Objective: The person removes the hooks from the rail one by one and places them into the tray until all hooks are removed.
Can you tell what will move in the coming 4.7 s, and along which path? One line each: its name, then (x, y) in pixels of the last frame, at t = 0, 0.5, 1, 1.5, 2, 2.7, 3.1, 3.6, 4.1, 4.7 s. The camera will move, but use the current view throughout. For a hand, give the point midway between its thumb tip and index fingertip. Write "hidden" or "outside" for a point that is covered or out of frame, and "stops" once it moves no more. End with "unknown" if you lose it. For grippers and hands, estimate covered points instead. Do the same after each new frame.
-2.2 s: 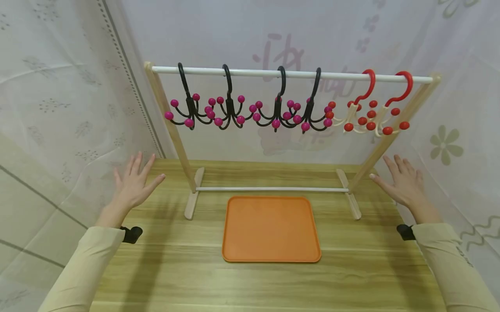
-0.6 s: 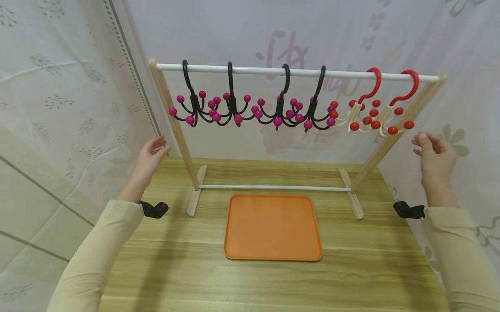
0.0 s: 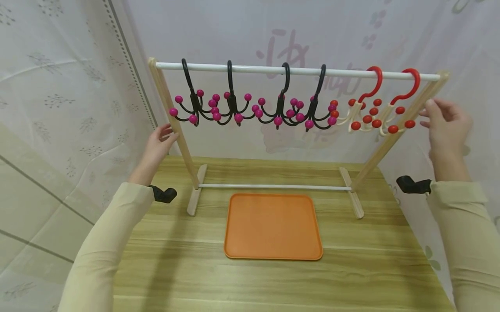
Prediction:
red and cream multi-prong hook: (391, 109) (391, 109) (392, 108) (391, 109) (400, 102) (408, 118) (397, 137) (365, 166) (329, 182) (294, 196)
right hand: (425, 99) (413, 92) (406, 87) (406, 85) (419, 75) (433, 92) (419, 119) (377, 152) (339, 173) (298, 188)

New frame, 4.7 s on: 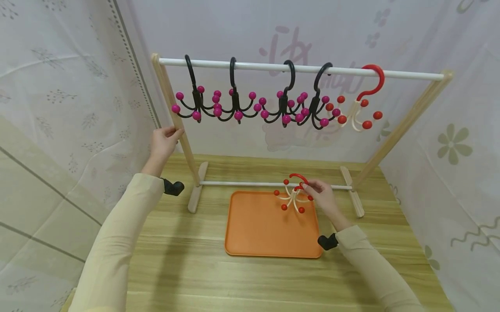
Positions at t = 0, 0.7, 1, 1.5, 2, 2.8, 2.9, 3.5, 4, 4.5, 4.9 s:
red and cream multi-prong hook: (295, 194) (261, 201) (252, 203) (248, 203) stops
right hand: (299, 186) (262, 194) (251, 196) (246, 196) (245, 196) (277, 184) (284, 179) (314, 151) (345, 123) (371, 103) (382, 94)

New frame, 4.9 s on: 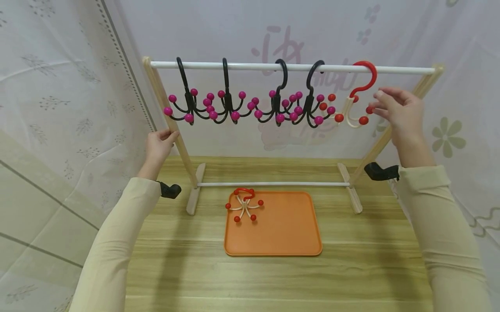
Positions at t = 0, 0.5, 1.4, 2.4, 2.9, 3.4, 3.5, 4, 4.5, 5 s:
red and cream multi-prong hook: (351, 99) (351, 99) (355, 99) (368, 92) (363, 119) (347, 146) (344, 151) (325, 175) (305, 190) (286, 201)
right hand: (374, 90) (368, 80) (365, 75) (388, 66) (381, 99) (361, 132) (356, 137) (333, 164) (313, 181) (290, 193)

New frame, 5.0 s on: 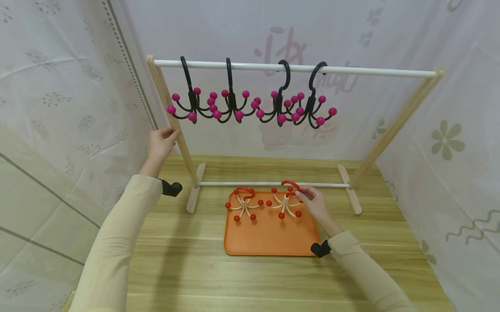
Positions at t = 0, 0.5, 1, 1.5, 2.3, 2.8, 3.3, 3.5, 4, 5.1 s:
red and cream multi-prong hook: (286, 200) (276, 204) (270, 204) stops
right hand: (291, 193) (278, 195) (271, 196) (273, 197) (287, 187) (297, 161) (318, 113) (321, 97) (309, 83) (320, 79)

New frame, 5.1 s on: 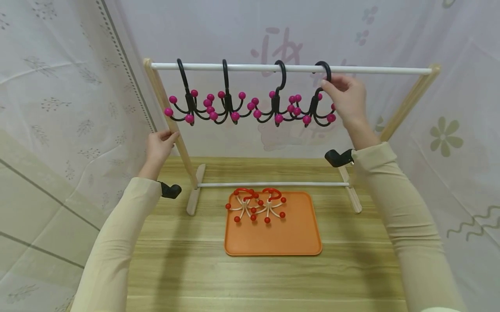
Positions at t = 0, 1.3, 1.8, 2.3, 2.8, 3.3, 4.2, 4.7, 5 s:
black hook with pink balls: (315, 101) (334, 94) (333, 117) (319, 154) (307, 179) (301, 194) (297, 203) stops
right hand: (317, 78) (344, 67) (342, 95) (325, 137) (310, 165) (304, 184) (299, 193) stops

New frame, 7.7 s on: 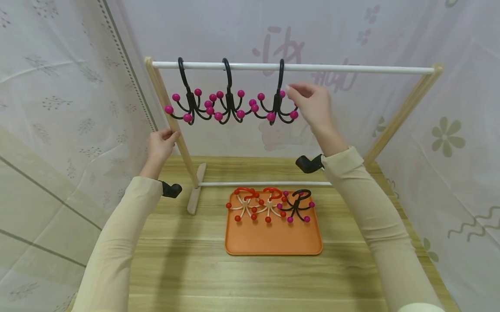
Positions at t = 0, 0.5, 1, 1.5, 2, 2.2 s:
black hook with pink balls: (277, 100) (278, 99) (278, 100) (278, 100) (279, 96) (284, 91)
right hand: (281, 86) (270, 78) (270, 77) (278, 76) (283, 66) (287, 63)

